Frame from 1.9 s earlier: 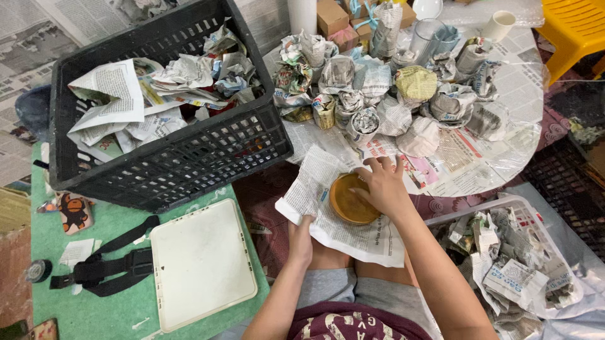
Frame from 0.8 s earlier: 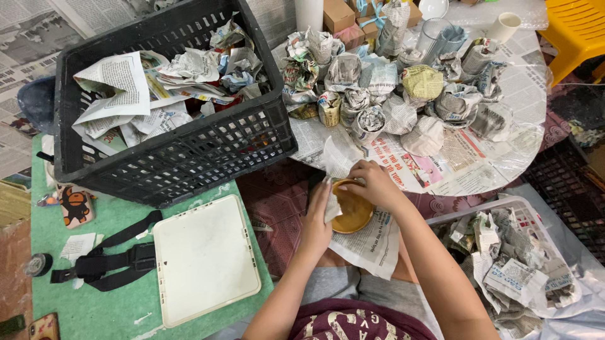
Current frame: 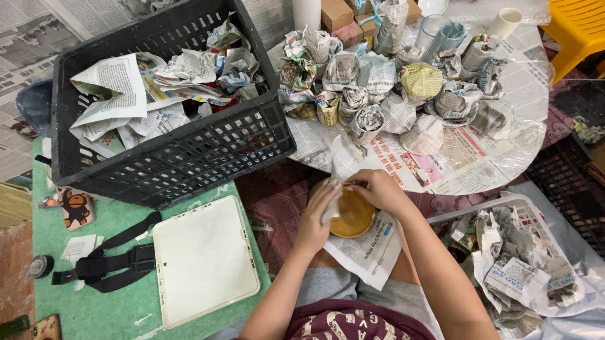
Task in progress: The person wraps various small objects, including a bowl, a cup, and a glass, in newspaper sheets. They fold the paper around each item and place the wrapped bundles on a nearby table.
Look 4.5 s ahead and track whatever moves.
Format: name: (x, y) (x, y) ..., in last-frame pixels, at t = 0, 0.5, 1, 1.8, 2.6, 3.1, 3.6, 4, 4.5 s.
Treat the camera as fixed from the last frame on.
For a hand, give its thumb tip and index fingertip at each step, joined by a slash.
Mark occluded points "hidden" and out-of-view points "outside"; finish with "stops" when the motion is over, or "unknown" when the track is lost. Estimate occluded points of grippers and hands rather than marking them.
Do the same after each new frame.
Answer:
newspaper sheet with black text: (364, 246) (369, 242) (362, 231) (373, 227) (355, 203) (348, 205) (356, 202) (356, 202) (349, 201)
left hand: (330, 209)/(336, 186) (358, 244)/(345, 208) (366, 232)/(342, 189) (359, 232)/(348, 208) (355, 221)/(344, 203) (333, 223)/(337, 194) (344, 231)/(350, 222) (357, 216)/(347, 214) (330, 211)/(319, 198)
right hand: (351, 188)/(348, 182) (352, 166)/(357, 134) (367, 200)/(351, 189) (405, 201)/(405, 200) (362, 235)/(365, 217) (364, 207)/(366, 204) (367, 208)/(371, 198) (362, 211)/(367, 199) (360, 231)/(357, 222)

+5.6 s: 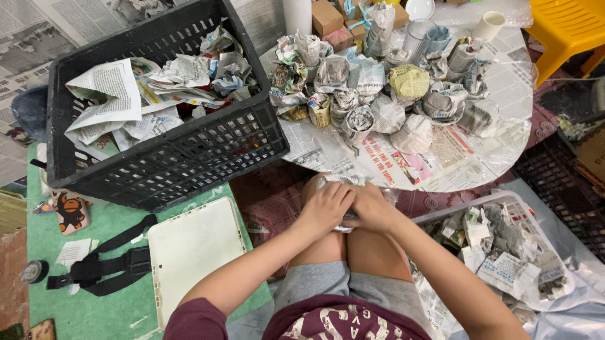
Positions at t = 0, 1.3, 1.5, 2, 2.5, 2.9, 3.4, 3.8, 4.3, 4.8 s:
left hand: (344, 208)/(350, 190) (352, 215)/(348, 184) (351, 216)/(347, 186) (354, 216)/(347, 193) (356, 213)/(356, 189) (352, 210)/(355, 192) (354, 206)/(354, 187) stops
right hand: (343, 225)/(338, 198) (359, 198)/(360, 182) (357, 200)/(358, 189) (358, 189)/(355, 176) (365, 185)/(360, 169) (388, 193)/(391, 180) (455, 252)/(445, 226) (432, 241)/(432, 224) (456, 222)/(462, 217) (431, 252)/(454, 243)

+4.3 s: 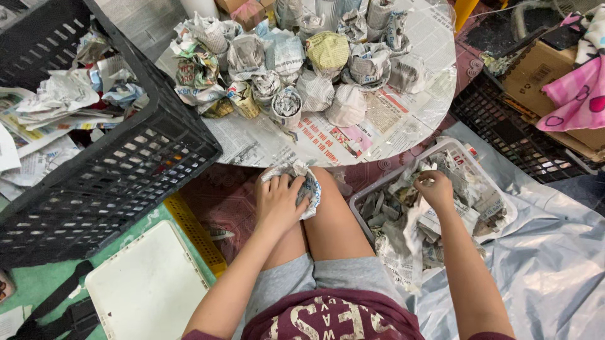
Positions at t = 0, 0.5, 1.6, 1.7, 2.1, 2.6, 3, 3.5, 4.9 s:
newspaper sheet with black text: (295, 189) (295, 188) (297, 209) (295, 209) (286, 202) (286, 200) (285, 201) (285, 197) (287, 196)
crumpled newspaper wad: (419, 194) (424, 192) (298, 188) (296, 187) (292, 195) (292, 190) stops
left hand: (308, 199)/(301, 179) (308, 199)/(300, 179) (302, 208)/(300, 192) (294, 208)/(292, 198) (300, 227)/(288, 194) (299, 214)/(286, 191) (273, 201)/(274, 184) (274, 222)/(278, 212) (293, 216)/(284, 202)
right hand: (414, 180)/(419, 173) (399, 213)/(418, 199) (319, 200)/(308, 189) (320, 204)/(306, 190) (300, 199)/(290, 186) (302, 207)/(294, 182) (297, 222)/(293, 186) (296, 219)/(290, 200) (299, 212)/(295, 202)

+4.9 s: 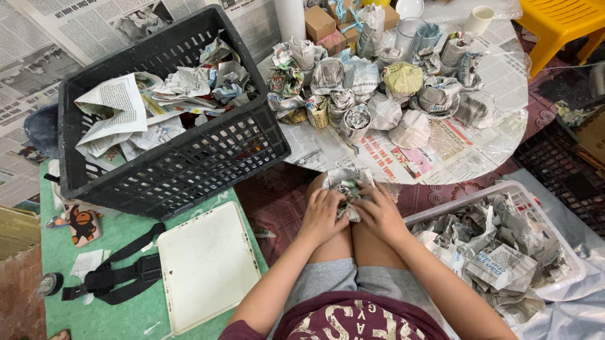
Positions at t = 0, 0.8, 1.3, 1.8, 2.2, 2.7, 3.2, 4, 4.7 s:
newspaper sheet with black text: (348, 193) (347, 195) (345, 189) (346, 191) (346, 186) (444, 160) (447, 150) (442, 150) (442, 150)
left hand: (348, 213)/(342, 199) (352, 212)/(346, 193) (349, 209)/(343, 193) (349, 210)/(342, 191) (327, 174)/(330, 162) (412, 181)/(410, 168) (446, 182)/(426, 158) (432, 151)/(436, 140) (416, 28)/(417, 26)
right hand: (355, 210)/(354, 200) (363, 205)/(367, 193) (358, 209)/(355, 197) (360, 218)/(353, 207) (365, 210)/(363, 201) (471, 166)/(464, 161) (467, 148)/(470, 151) (487, 116)/(494, 108) (471, 49)/(465, 42)

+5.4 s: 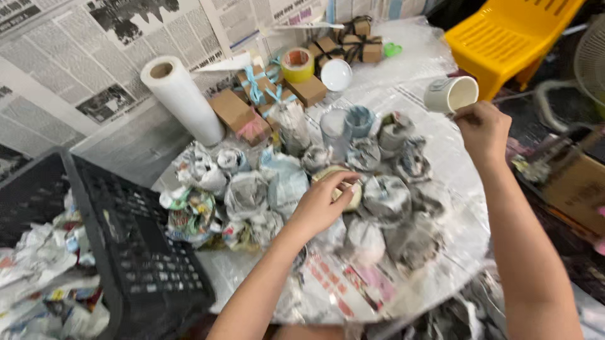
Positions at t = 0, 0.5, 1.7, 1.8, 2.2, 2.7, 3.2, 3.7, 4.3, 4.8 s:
cream mug: (451, 95) (363, 299) (349, 307) stops
left hand: (355, 191)/(358, 179) (347, 301)/(339, 285) outside outside outside outside outside outside outside outside
right hand: (459, 117)/(460, 116) (376, 333)/(376, 326) outside outside outside outside outside outside outside outside

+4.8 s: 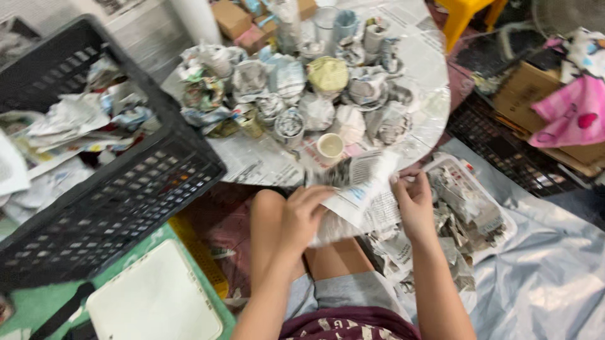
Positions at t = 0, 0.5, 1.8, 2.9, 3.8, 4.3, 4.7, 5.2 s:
cream mug: (330, 148) (330, 148) (271, 227) (288, 211) (290, 209) hidden hidden hidden
newspaper sheet with blue headline: (354, 194) (278, 230) (251, 227) (236, 231) (285, 260) (256, 243) (253, 234) (257, 237)
left hand: (326, 207)/(331, 191) (242, 182)/(225, 165) (312, 225)/(304, 199) (259, 223)/(263, 217) (285, 225)/(278, 219) (300, 258)/(278, 215) (290, 221)/(283, 215) (266, 189)/(269, 177)
right hand: (393, 177)/(398, 175) (330, 190)/(338, 176) (289, 236)/(289, 220) (296, 232)/(297, 217) (330, 221)/(328, 217) (311, 198)/(298, 196) (302, 236)/(292, 215) (298, 236)/(288, 226)

